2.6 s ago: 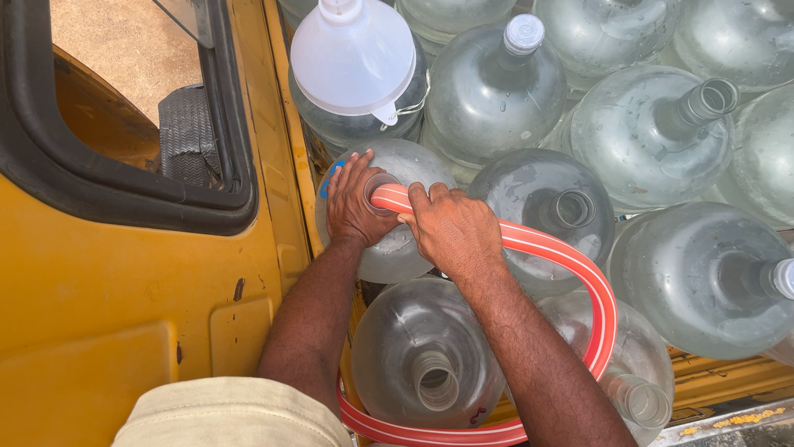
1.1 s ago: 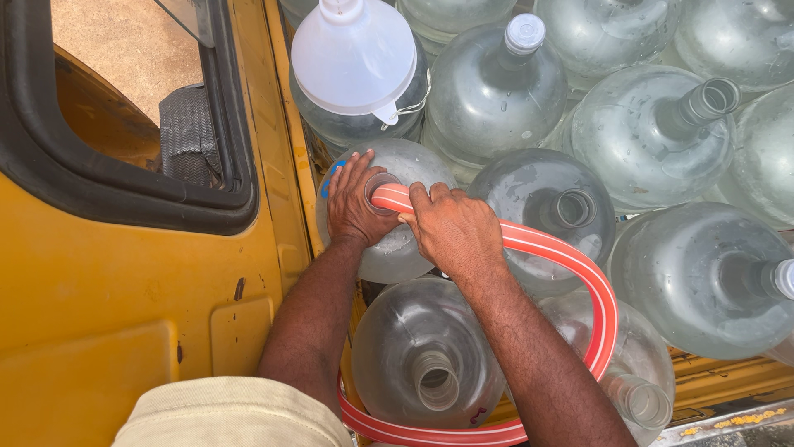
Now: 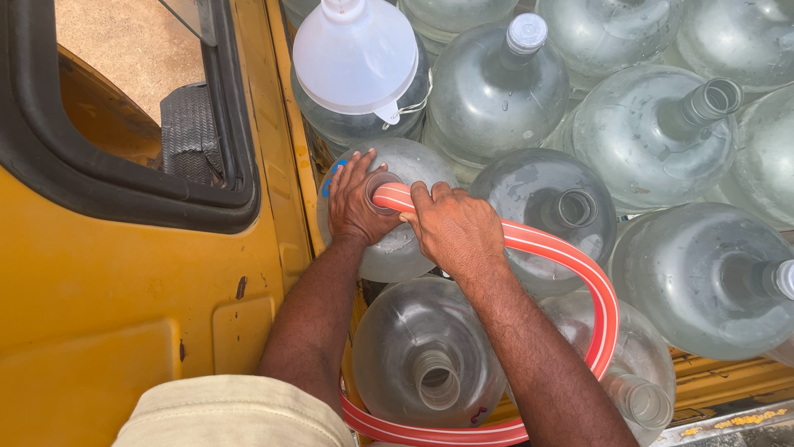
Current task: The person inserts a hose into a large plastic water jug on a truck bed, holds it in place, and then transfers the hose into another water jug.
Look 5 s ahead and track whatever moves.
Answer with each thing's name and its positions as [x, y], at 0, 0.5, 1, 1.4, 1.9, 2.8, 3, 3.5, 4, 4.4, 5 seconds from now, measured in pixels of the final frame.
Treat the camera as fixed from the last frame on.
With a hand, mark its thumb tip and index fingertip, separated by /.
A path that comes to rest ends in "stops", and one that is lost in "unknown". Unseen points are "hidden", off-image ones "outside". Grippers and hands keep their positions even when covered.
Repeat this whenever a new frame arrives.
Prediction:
left hand: [414, 217]/[386, 171] [413, 218]/[385, 169] [413, 217]/[374, 153] stops

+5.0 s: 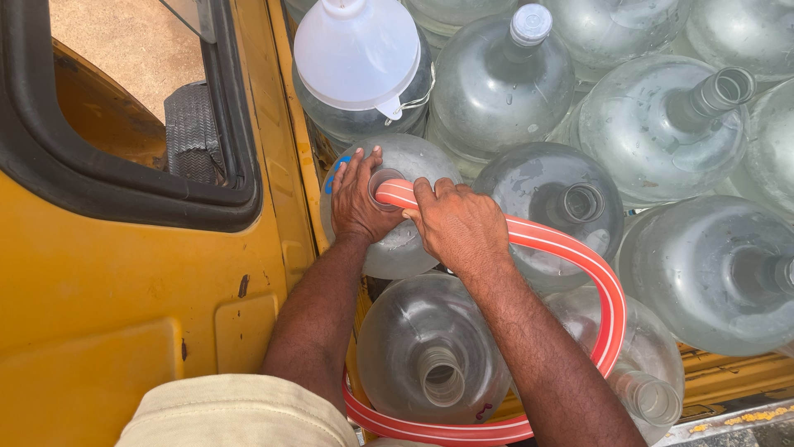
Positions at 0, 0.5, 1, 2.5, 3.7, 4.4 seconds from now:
left hand: [417, 213]/[377, 151] [417, 212]/[378, 152] [417, 212]/[377, 149] [416, 212]/[377, 151] [416, 211]/[377, 150] [417, 214]/[389, 165]

